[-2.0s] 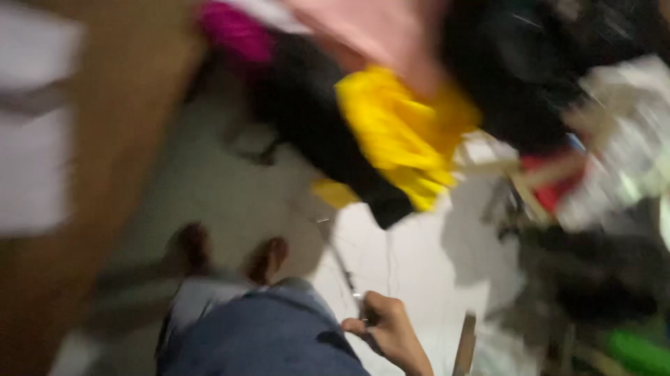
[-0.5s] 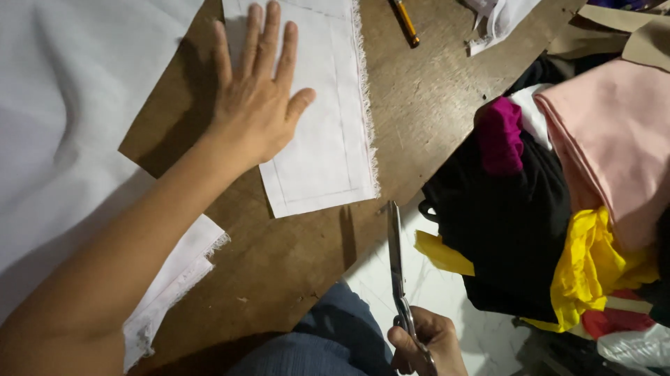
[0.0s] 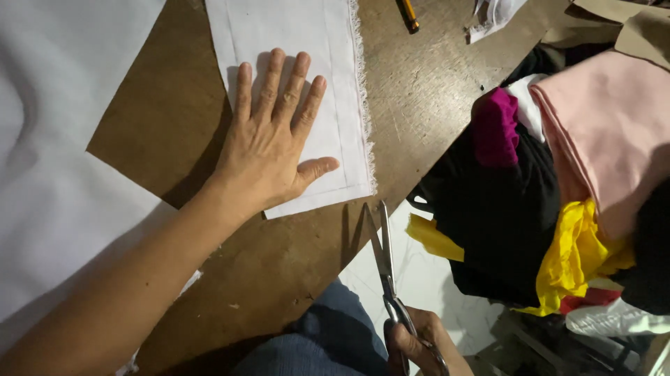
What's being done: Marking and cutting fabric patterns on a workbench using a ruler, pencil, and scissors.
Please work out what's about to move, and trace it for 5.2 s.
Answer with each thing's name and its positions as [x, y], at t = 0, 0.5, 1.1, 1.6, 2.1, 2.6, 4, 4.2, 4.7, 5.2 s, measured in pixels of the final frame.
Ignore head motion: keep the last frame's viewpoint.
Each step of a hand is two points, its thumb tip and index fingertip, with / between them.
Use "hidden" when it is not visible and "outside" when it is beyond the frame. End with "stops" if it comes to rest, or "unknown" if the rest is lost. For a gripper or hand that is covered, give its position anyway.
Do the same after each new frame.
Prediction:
metal scissors: [389, 290] [382, 252] [397, 240] [396, 253] [448, 87] [448, 49] stops
steel ruler: hidden hidden outside outside outside outside [496, 82] [512, 101] [497, 78] [385, 76]
white fabric piece with pencil markings: [298, 99] [297, 97] [293, 85] stops
right hand: [388, 320]/[398, 354] [367, 282]/[380, 302] [384, 267]/[399, 289] [396, 269]/[395, 278] [427, 127]/[447, 137] outside [477, 212]/[480, 209] [484, 221]/[489, 218] [476, 210]/[479, 207] [404, 233]/[410, 196]

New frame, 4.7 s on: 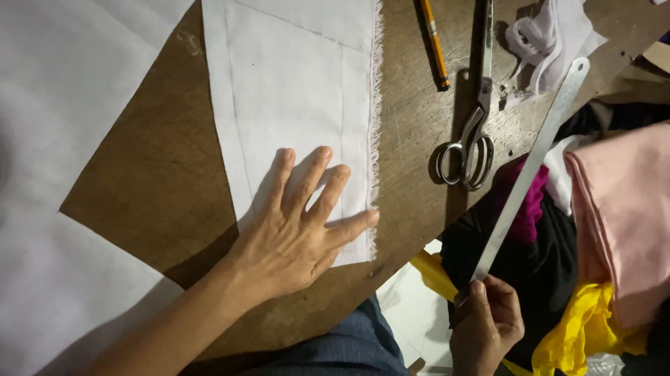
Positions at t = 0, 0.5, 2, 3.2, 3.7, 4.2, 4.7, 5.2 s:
metal scissors: [479, 110] [479, 110] [479, 110] [479, 110] [460, 204] [366, 352] [361, 316] [363, 313]
steel ruler: [527, 175] [389, 210] [370, 214] [550, 108] stops
left hand: [345, 259]/[378, 207] [344, 198]/[349, 142] [361, 200]/[365, 123] [339, 191]/[332, 129] [340, 226]/[344, 144] stops
right hand: [479, 284]/[482, 281] [394, 317]/[407, 275] [345, 323]/[358, 275] [504, 116]/[508, 107] [443, 260]/[444, 250] outside [337, 347]/[352, 363] [336, 343]/[363, 370]

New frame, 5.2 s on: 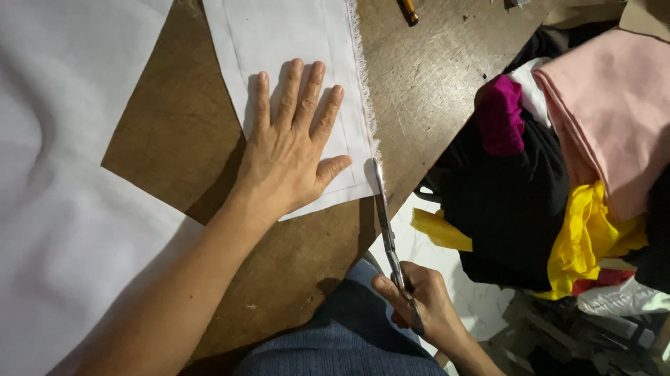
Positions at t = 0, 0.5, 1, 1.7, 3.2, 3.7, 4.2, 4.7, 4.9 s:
metal scissors: [392, 251] [390, 223] [386, 219] [383, 190] [387, 186] [386, 189] [383, 170] [383, 168] [379, 148]
right hand: [374, 277]/[403, 299] [376, 255]/[393, 277] [366, 251]/[397, 273] [366, 219]/[384, 248] [368, 214]/[384, 240] [364, 219]/[373, 237] [364, 199]/[384, 244] [362, 196]/[389, 226] [359, 174]/[382, 218]

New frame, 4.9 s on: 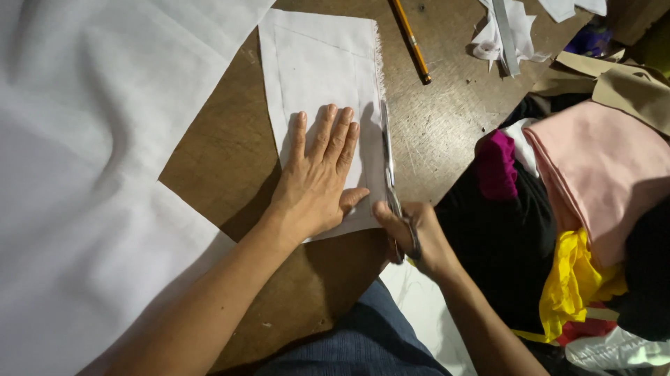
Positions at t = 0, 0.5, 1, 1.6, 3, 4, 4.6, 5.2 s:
metal scissors: [390, 183] [389, 176] [388, 151] [385, 129] [440, 207] [442, 177] stops
white fabric piece with pencil markings: [325, 123] [325, 123] [325, 123] [325, 123] [334, 178] [351, 146] stops
left hand: [370, 190]/[359, 122] [368, 191]/[358, 122] [368, 189]/[354, 124] [369, 190]/[353, 123] [389, 169]/[340, 106] stops
right hand: [375, 204]/[392, 246] [371, 194]/[391, 229] [368, 170]/[384, 210] [366, 144]/[383, 193] [435, 241]/[448, 258] [438, 218]/[454, 223] [437, 223]/[448, 223] [442, 222]/[457, 225]

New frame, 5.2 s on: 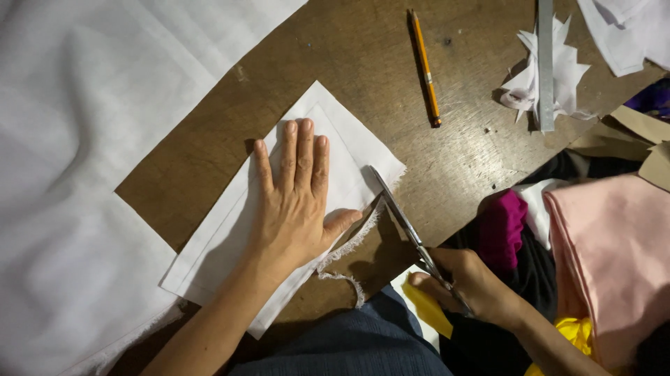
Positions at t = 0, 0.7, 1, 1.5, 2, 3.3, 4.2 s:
metal scissors: [417, 242] [492, 78] [529, 59] stops
thin frayed fabric strip: [320, 272] [320, 272] [349, 229] [458, 169] [463, 162] stops
crumpled white fabric scraps: [542, 75] [542, 75] [542, 75] [542, 75] [542, 75] [542, 75] [546, 62]
left hand: [362, 212]/[323, 136] [377, 187]/[349, 105] [382, 170]/[360, 88] [366, 154]/[345, 82] [328, 135]/[298, 88] [328, 134]/[301, 95] [332, 131]/[307, 94]
right hand: [413, 281]/[431, 287] [471, 130]/[495, 121] [395, 250]/[382, 220] [470, 121]/[492, 137] outside [575, 45]/[585, 36] [649, 40]/[658, 15]

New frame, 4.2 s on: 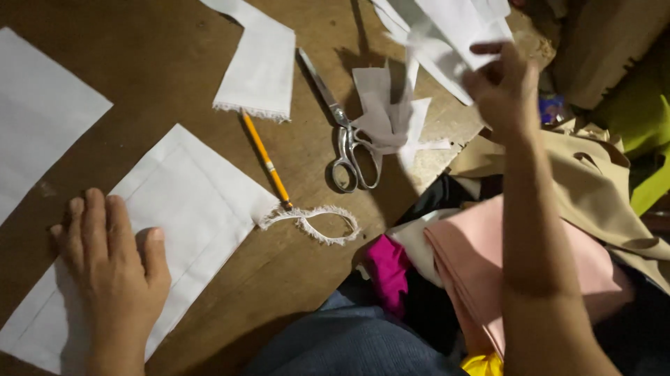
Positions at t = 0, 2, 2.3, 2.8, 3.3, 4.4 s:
steel ruler: [374, 62] [374, 62] [374, 62] [374, 62] [374, 62] [386, 52]
stack of cut white fabric pieces: [452, 31] [453, 32] [442, 29] [438, 1] outside [454, 3]
right hand: [465, 81]/[465, 59] [498, 15]/outside [466, 46]/[507, 36] [483, 0]/outside outside [412, 103]/[411, 92]

